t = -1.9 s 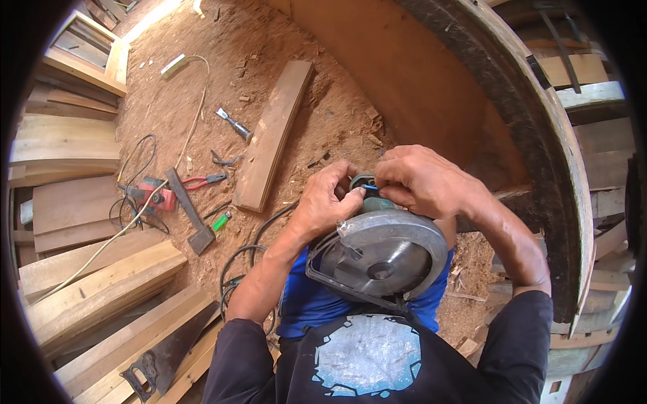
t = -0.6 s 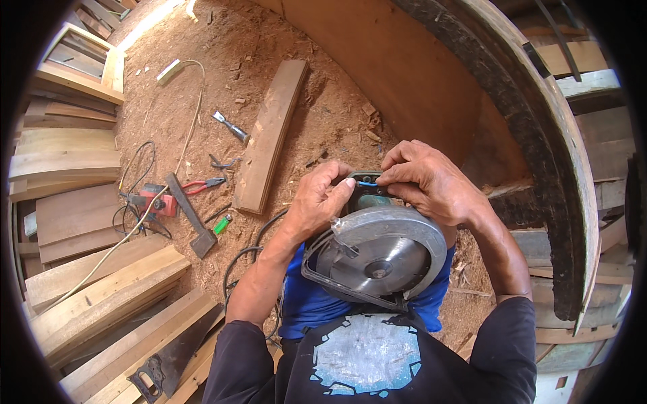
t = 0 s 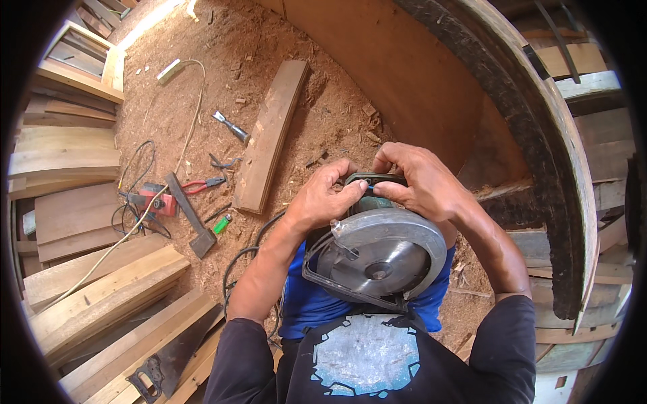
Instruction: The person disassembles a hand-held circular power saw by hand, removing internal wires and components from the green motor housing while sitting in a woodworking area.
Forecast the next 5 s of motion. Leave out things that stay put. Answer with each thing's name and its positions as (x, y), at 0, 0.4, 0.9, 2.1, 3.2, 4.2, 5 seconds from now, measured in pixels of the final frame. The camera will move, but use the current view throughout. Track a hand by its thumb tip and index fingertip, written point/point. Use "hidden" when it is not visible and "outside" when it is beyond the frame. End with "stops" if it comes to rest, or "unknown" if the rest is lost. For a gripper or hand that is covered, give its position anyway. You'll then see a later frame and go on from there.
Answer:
right hand: (380, 188)/(378, 169) (377, 191)/(384, 183) (372, 190)/(379, 184) (373, 188)/(380, 184) (403, 181)/(389, 172) (392, 197)/(385, 189) (377, 189)/(377, 176)

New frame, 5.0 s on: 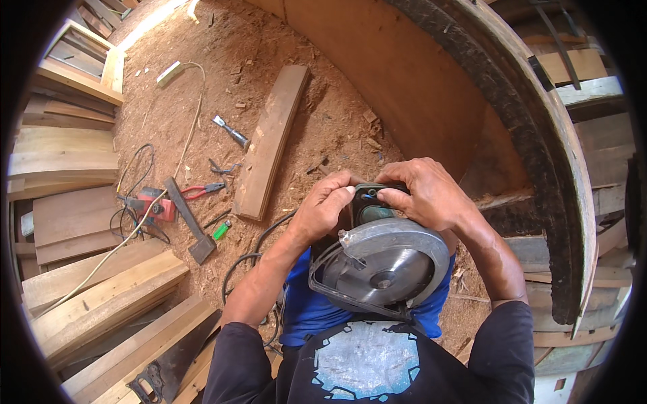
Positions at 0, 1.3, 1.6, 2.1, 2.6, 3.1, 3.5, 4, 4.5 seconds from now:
green circular saw with silver blade guard: (379, 254) (382, 255) (380, 259) (379, 257) (379, 258) (378, 267) (375, 270) (376, 262) (364, 279)
left hand: (354, 194)/(363, 193) (360, 205)/(350, 190) (360, 209)/(350, 195) (360, 207)/(348, 194) (359, 209)/(349, 193) (358, 221)/(350, 205) (348, 220)/(352, 204) (349, 211)/(355, 195) (333, 258)/(334, 232)
right hand: (380, 197)/(380, 184) (367, 199)/(372, 186) (365, 200)/(371, 188) (373, 207)/(376, 189) (366, 203)/(377, 190) (377, 211)/(369, 200) (381, 213)/(372, 210) (384, 210)/(375, 196) (390, 280)/(366, 246)

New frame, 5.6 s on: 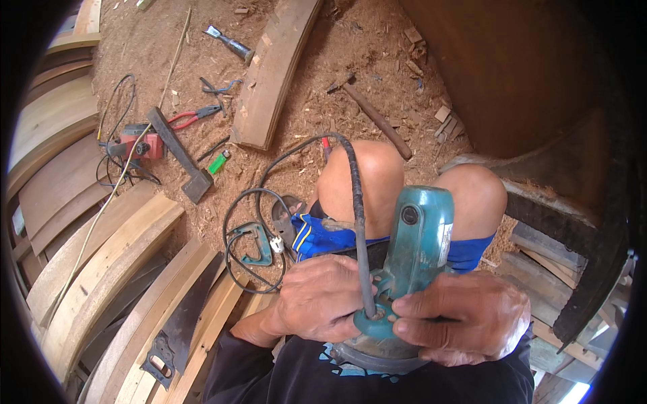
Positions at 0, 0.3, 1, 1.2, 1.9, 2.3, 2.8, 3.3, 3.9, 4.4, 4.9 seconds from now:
green circular saw with silver blade guard: (402, 288) (404, 281) (407, 269) (406, 273) (407, 272) (408, 263) (414, 259) (412, 252) (414, 242) (425, 229) (426, 234)
left hand: (376, 316)/(365, 297) (375, 271)/(374, 231) (368, 180)/(384, 171) (369, 178)/(386, 170) (388, 177)/(409, 166) (392, 210)/(402, 170) (403, 190)/(398, 166) (410, 186)/(401, 158) (405, 174)/(397, 148) (406, 167)/(403, 134) (403, 172)/(402, 142)
right hand: (422, 355)/(395, 326) (433, 292)/(420, 257) (445, 256)/(435, 227) (431, 262)/(424, 227) (410, 237)/(429, 208) (421, 206)/(435, 187) (440, 203)/(427, 182) (421, 192)/(434, 168) (429, 192)/(435, 158) (431, 171)/(440, 143) (427, 170)/(436, 147)

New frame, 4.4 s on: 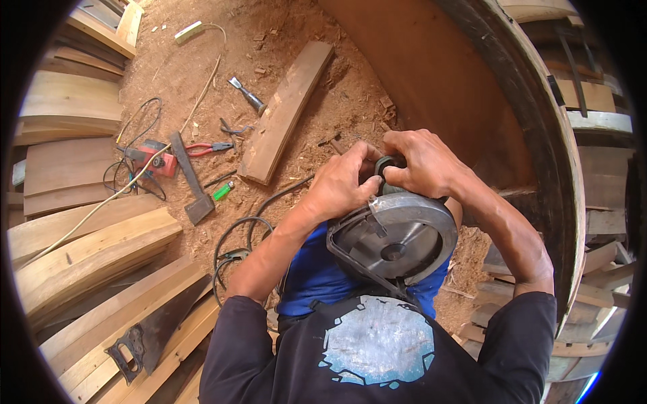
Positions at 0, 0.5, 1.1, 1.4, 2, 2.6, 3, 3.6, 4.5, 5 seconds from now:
left hand: (374, 182)/(372, 160) (372, 186)/(371, 165) (381, 178)/(374, 166) (376, 176)/(369, 162) (368, 181)/(373, 166) (372, 180)/(381, 163) (375, 179)/(371, 168) (379, 177)/(373, 161) (379, 178)/(378, 168) (376, 169)/(366, 159)
right hand: (390, 176)/(396, 160) (388, 176)/(394, 164) (400, 172)/(392, 168) (397, 178)/(394, 169) (407, 181)/(409, 170) (399, 180)/(399, 169) (388, 176)/(395, 170) (399, 174)/(395, 164) (400, 169)/(393, 165) (391, 170)/(394, 164)

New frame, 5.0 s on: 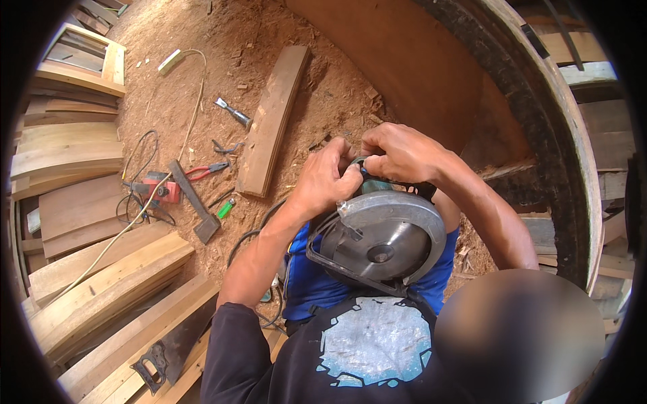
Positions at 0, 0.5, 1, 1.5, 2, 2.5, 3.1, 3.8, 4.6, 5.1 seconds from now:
green circular saw with silver blade guard: (378, 227) (380, 224) (381, 223) (388, 225) (392, 221) (390, 222) (390, 220) (384, 226) (368, 241) (363, 243)
left hand: (354, 168)/(345, 158) (355, 170)/(355, 156) (356, 165)/(364, 151) (364, 162)/(376, 149) (371, 162)/(380, 151) (369, 161)/(371, 152) (373, 167)/(365, 153) (369, 171)/(360, 161) (342, 182)/(354, 172) (337, 187)/(344, 175)
right hand: (369, 167)/(374, 159) (372, 159)/(374, 156) (377, 166)/(380, 160) (377, 159)/(380, 155) (385, 154)/(378, 151) (384, 162)/(381, 149) (387, 160)/(386, 152) (392, 163)/(392, 147) (380, 183)/(375, 183) (373, 188)/(375, 192)

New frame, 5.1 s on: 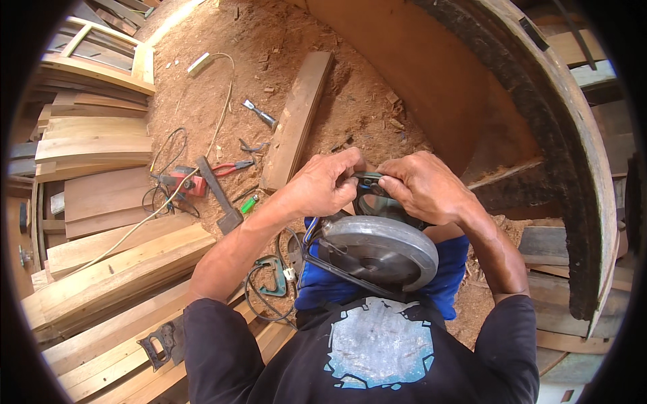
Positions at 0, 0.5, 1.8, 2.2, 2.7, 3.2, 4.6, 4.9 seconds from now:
green circular saw with silver blade guard: (373, 237) (382, 229) (368, 208) (365, 209) (366, 208) (370, 190) (355, 175) (354, 176)
left hand: (351, 183)/(358, 172) (362, 173)/(369, 163) (304, 221)/(308, 196) (297, 229)/(290, 199) (299, 228)/(303, 216) (313, 231)/(317, 215) (292, 222)/(299, 209) (289, 227)/(291, 209)
right hand: (383, 183)/(387, 189) (392, 181)/(397, 173) (324, 336)/(315, 286) (313, 321)/(318, 258) (293, 311)/(309, 246) (323, 270)/(328, 228) (300, 239)/(308, 205) (298, 241)/(303, 204)

